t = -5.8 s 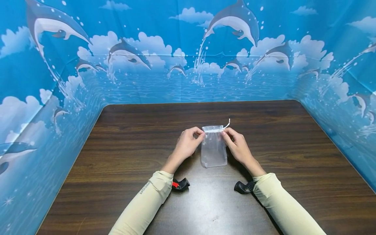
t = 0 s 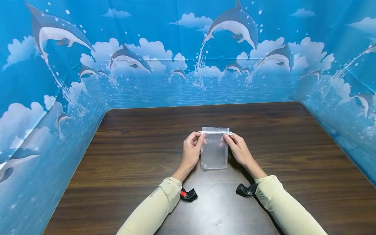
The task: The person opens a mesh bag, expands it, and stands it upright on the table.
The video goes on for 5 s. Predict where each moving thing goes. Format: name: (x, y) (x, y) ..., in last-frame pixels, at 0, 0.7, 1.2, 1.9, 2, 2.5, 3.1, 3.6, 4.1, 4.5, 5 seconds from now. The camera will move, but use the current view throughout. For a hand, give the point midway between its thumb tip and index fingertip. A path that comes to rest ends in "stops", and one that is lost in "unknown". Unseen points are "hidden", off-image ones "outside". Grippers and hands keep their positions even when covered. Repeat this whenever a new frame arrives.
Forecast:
white mesh drawstring bag: (214, 149) (216, 150) (219, 155) (218, 167) (220, 167) (222, 170) (220, 171) (220, 171) (217, 172) (226, 175) (222, 173)
left hand: (201, 137) (198, 135) (204, 138) (204, 145) (205, 146) (204, 149) stops
right hand: (219, 138) (220, 139) (220, 140) (222, 149) (223, 149) (224, 151) (226, 154) (230, 150) (224, 152) (231, 151) (228, 150)

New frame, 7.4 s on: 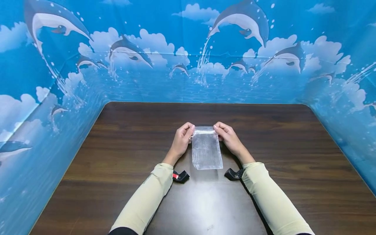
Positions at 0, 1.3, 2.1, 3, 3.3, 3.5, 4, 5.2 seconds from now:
white mesh drawstring bag: (206, 149) (201, 150) (209, 134) (218, 117) (211, 123) (203, 126) (212, 119) (207, 121)
left hand: (190, 130) (191, 132) (198, 131) (198, 125) (196, 124) (197, 124) (202, 124) (201, 126)
right hand: (210, 129) (213, 136) (222, 123) (215, 124) (221, 124) (210, 128) (204, 130) (208, 126)

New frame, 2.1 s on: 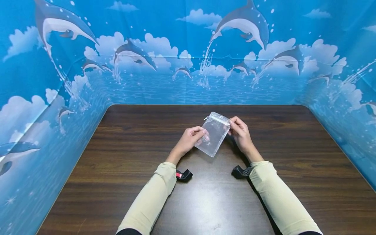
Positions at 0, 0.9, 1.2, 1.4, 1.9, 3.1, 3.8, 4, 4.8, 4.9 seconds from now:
white mesh drawstring bag: (213, 134) (221, 117) (214, 123) (207, 126) (216, 119) (211, 121) (216, 121) (214, 121) (210, 118) (209, 115)
left hand: (202, 131) (202, 126) (200, 124) (202, 124) (206, 124) (205, 126) (203, 125) (202, 127) stops
right hand: (225, 123) (219, 124) (225, 124) (213, 128) (209, 130) (212, 126) (216, 125) (217, 126) (215, 129) (215, 129)

